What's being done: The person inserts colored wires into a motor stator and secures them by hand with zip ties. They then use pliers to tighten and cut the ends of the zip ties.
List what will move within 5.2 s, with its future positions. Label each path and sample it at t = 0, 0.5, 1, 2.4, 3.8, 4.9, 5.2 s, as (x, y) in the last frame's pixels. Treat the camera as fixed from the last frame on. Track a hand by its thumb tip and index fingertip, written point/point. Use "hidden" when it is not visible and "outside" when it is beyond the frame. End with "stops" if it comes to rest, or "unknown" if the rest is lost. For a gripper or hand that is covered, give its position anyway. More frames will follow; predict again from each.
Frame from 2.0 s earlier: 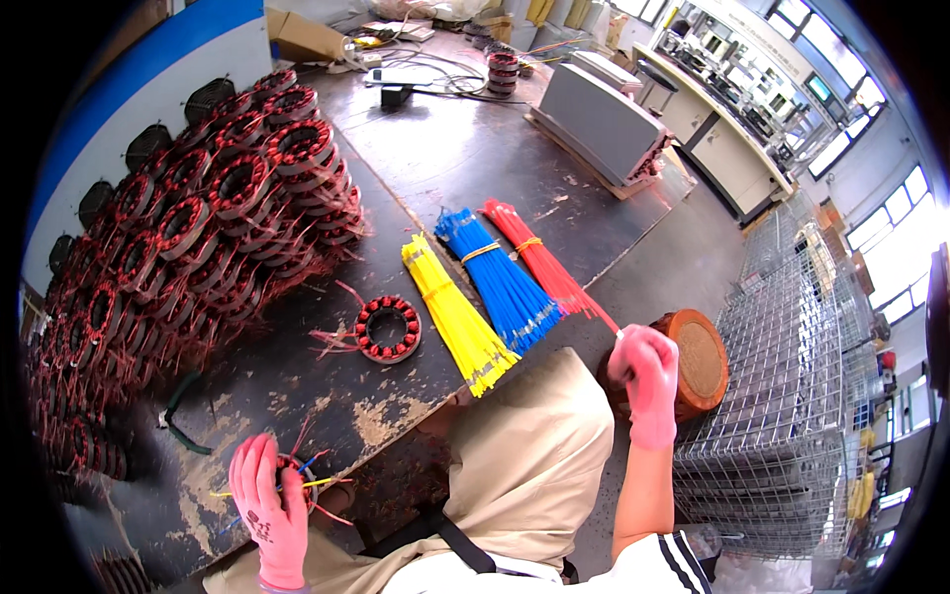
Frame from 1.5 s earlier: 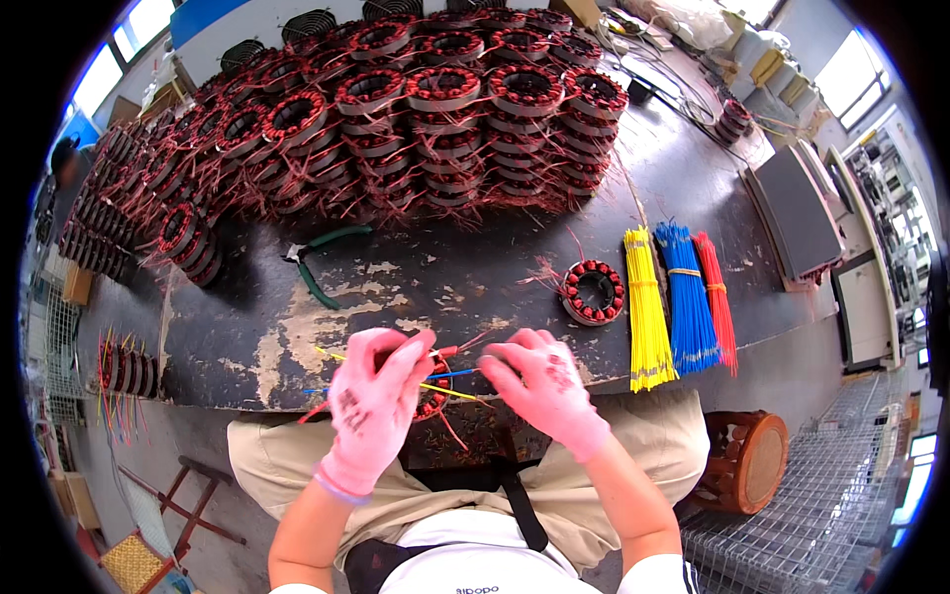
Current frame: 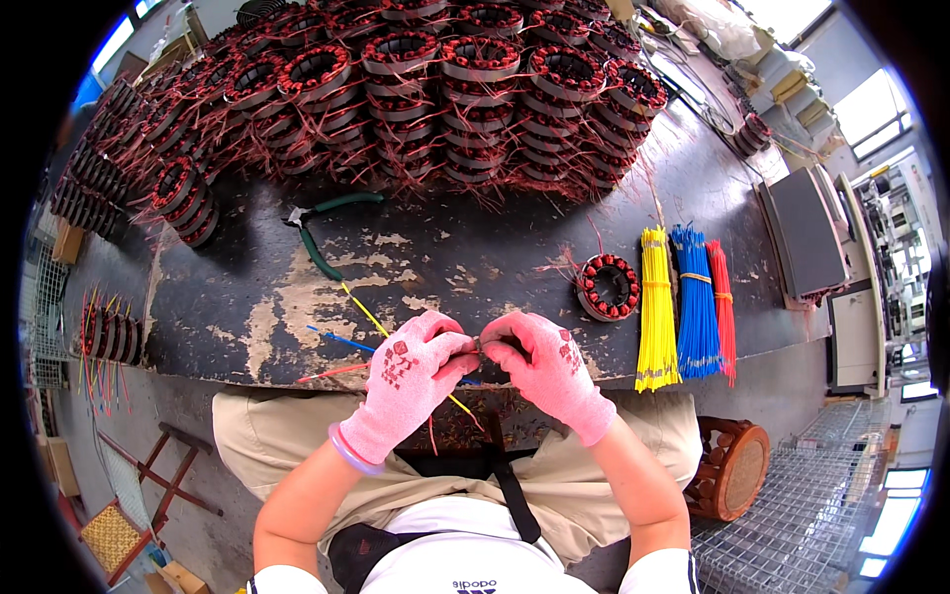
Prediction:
left hand: (470, 363)/(467, 348) (479, 369)/(475, 355) (475, 371)/(478, 358) (481, 376)/(482, 366) (464, 377)/(467, 366) stops
right hand: (492, 349)/(488, 336) (502, 359)/(504, 328) (503, 369)/(500, 373) (506, 376)/(512, 350) (487, 364)/(485, 373) (492, 370)/(498, 374) (499, 378)/(482, 350)

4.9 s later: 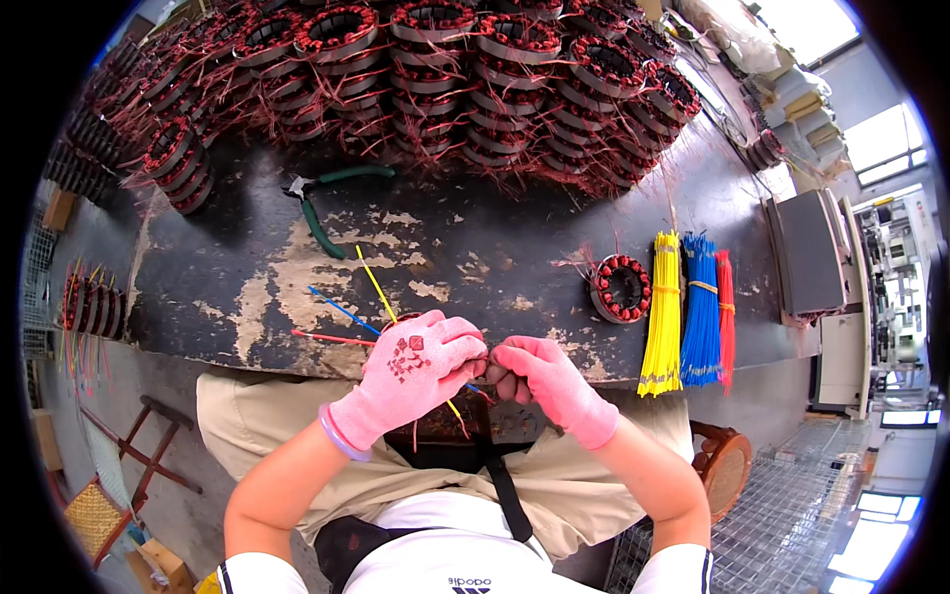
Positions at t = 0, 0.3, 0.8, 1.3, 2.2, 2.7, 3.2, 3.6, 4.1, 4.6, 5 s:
motor stator with colored lead wires: (411, 347) (410, 349) (419, 350) (392, 352) (310, 325) (362, 293) stops
green-handled cutting pliers: (321, 198) (321, 198) (321, 198) (321, 198) (413, 218) (481, 348) (472, 330) (488, 349) (475, 337) (496, 338) (473, 348)
single red wire: (371, 345) (370, 344) (388, 352) (390, 351) (310, 326) (359, 291) (359, 295) (358, 296) (359, 298) (361, 308) (357, 313)
left hand: (473, 370)/(477, 358) (474, 367)/(473, 354) (418, 372)/(442, 316) (396, 400)/(416, 313) (333, 373)/(317, 287) (363, 348)/(377, 259) (364, 350)/(378, 259) (375, 343)/(364, 253) (370, 342)/(363, 254) (378, 342)/(348, 250) (378, 342)/(365, 249)
right hand: (499, 366)/(503, 369) (506, 374)/(492, 346) (502, 360)/(473, 342) (484, 311)/(485, 274) (430, 228)/(416, 224) (492, 352)/(463, 364) (478, 334)/(457, 344) (499, 358)/(468, 366) (477, 340)/(454, 351) (497, 339)/(466, 351) (482, 355)/(456, 366)

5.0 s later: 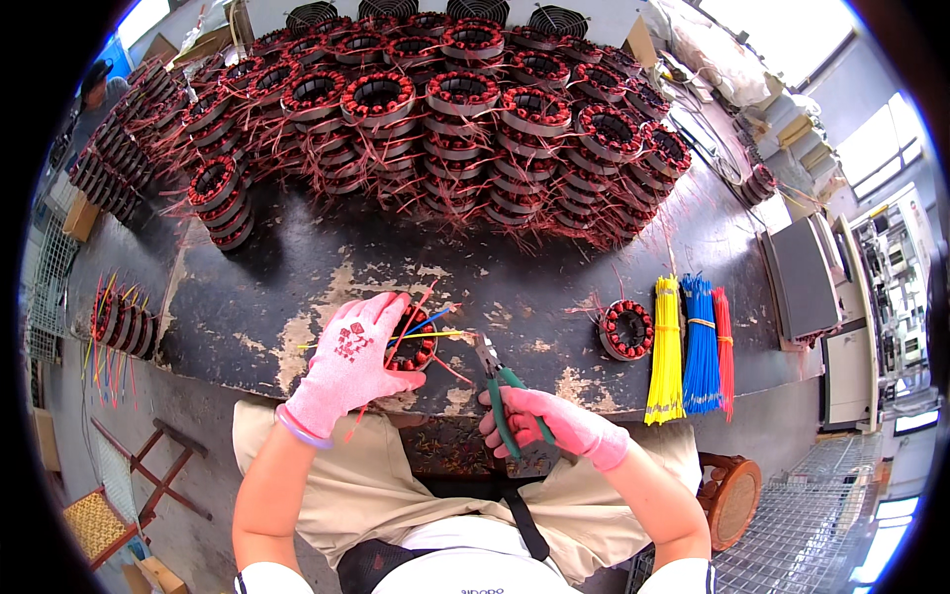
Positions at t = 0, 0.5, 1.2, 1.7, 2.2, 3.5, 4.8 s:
motor stator with colored lead wires: (401, 339) (403, 338) (397, 339) (399, 342) (393, 339) (252, 331) (99, 293)
green-handled cutting pliers: (499, 385) (500, 375) (496, 388) (493, 377) (542, 318) (307, 266) (307, 266)
single red wire: (393, 353) (395, 353) (398, 361) (401, 362) (391, 358) (247, 349) (95, 291)
left hand: (411, 381)/(401, 297) (417, 381)/(400, 298) (422, 368)/(377, 304) (426, 370)/(379, 305) (417, 368)/(370, 299) (266, 357)/(228, 303) (114, 304)/(84, 275)
right hand: (506, 391)/(482, 402) (503, 379)/(484, 390) (502, 391)/(479, 407) (497, 382)/(479, 397) (539, 354)/(552, 338) (470, 302)/(467, 261) (467, 370)/(464, 333)

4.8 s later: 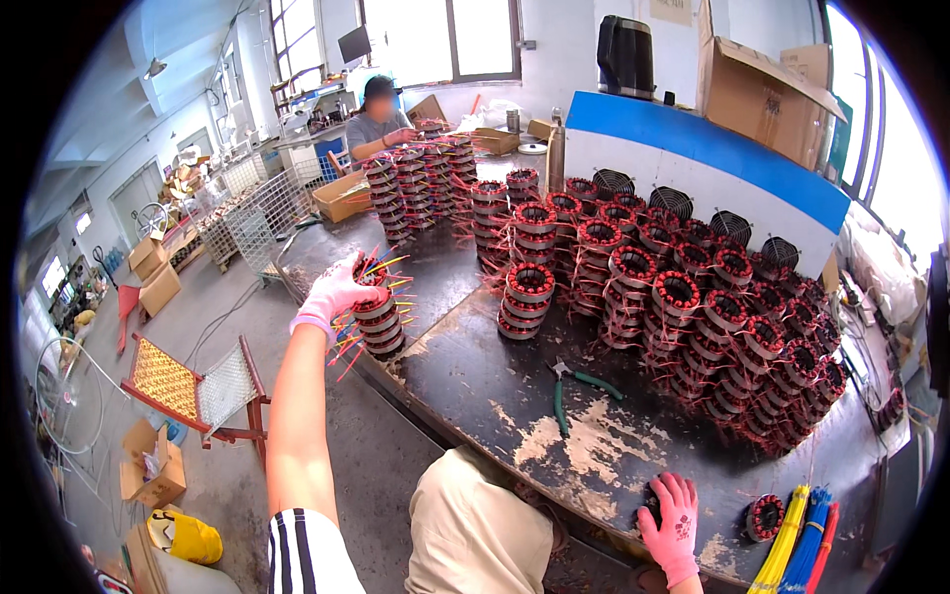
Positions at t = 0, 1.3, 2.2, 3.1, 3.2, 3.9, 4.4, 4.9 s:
motor stator with red windings: (764, 517) (764, 517) (758, 514) (635, 505) (630, 505) (631, 502) (641, 507) (658, 517)
left hand: (381, 297)/(355, 250) (380, 295)/(369, 267) (627, 535)/(651, 509) (626, 537)/(647, 516) (622, 538)/(643, 516) (620, 534)/(640, 510) (611, 531)/(640, 518) (637, 541)/(660, 528)
right hand: (642, 514)/(655, 485) (641, 515)/(656, 487) (737, 539)/(753, 522) (725, 472)/(733, 445) (722, 480)/(730, 452) (731, 482)/(762, 471) (772, 587)/(777, 590) (754, 579)/(759, 585)

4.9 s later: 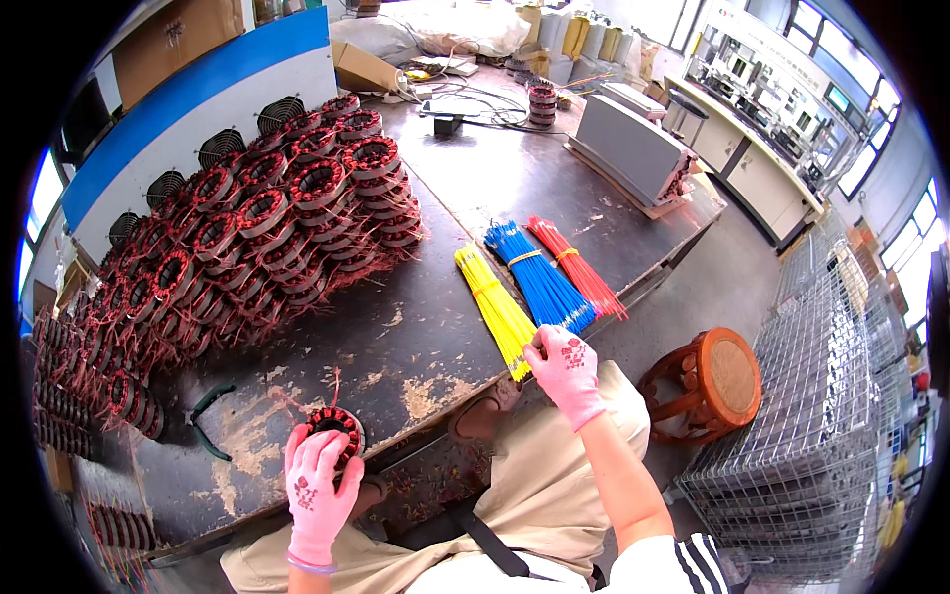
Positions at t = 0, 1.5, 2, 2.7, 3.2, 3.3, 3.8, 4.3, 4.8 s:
motor stator with red windings: (332, 438) (334, 435) (332, 435) (334, 436) (308, 441) (312, 443) (321, 445) (325, 456) (329, 458)
single yellow wire: hidden hidden hidden (519, 310) (281, 473) (304, 479) (297, 448) (306, 461) (303, 438)
left hand: (354, 464)/(346, 442) (365, 456)/(357, 433) (364, 456)/(357, 434) (367, 455)/(356, 438) (381, 478)/(370, 462) (362, 479)/(363, 466) (310, 441)/(313, 424) (330, 450)/(331, 436) (319, 415)/(321, 400)
right hand: (524, 349)/(537, 346) (533, 344)/(534, 348) (524, 327)/(524, 338) (560, 346)/(564, 349) (417, 477)/(415, 463) (435, 478)/(429, 462) (519, 394)/(524, 394) (384, 454)/(372, 434) (381, 461)/(384, 454)

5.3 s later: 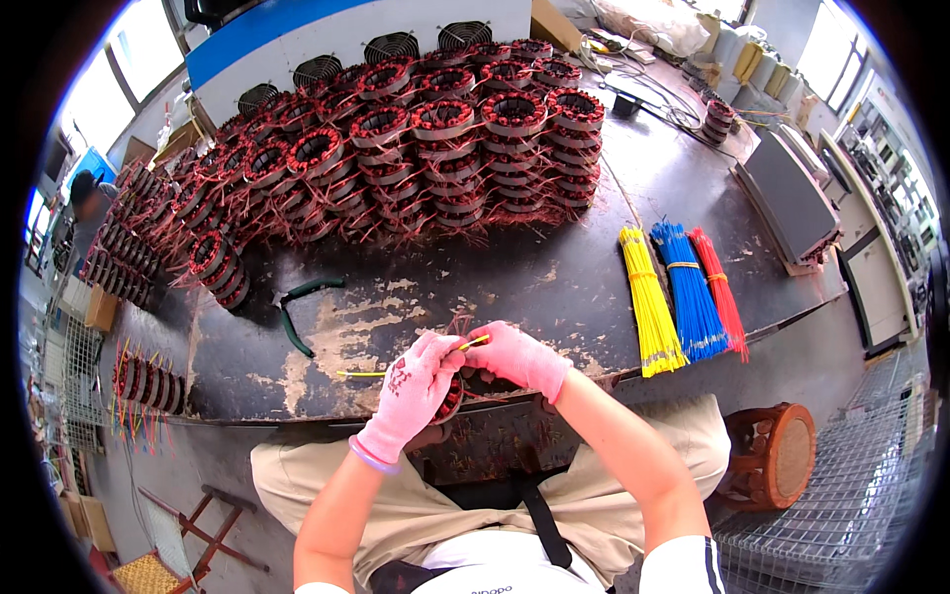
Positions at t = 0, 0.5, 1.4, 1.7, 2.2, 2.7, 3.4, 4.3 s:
left hand: (451, 360)/(459, 343) (458, 361)/(460, 346) (465, 375)/(468, 362) (478, 376)/(475, 361) (481, 376)/(476, 364) (479, 381)/(480, 371) stops
right hand: (453, 355)/(461, 364) (485, 366)/(480, 364) (496, 361)/(489, 351) (497, 360)/(490, 350) (499, 362)/(492, 356) (508, 382)/(507, 348) (503, 377)/(505, 367) (510, 375)/(509, 364)

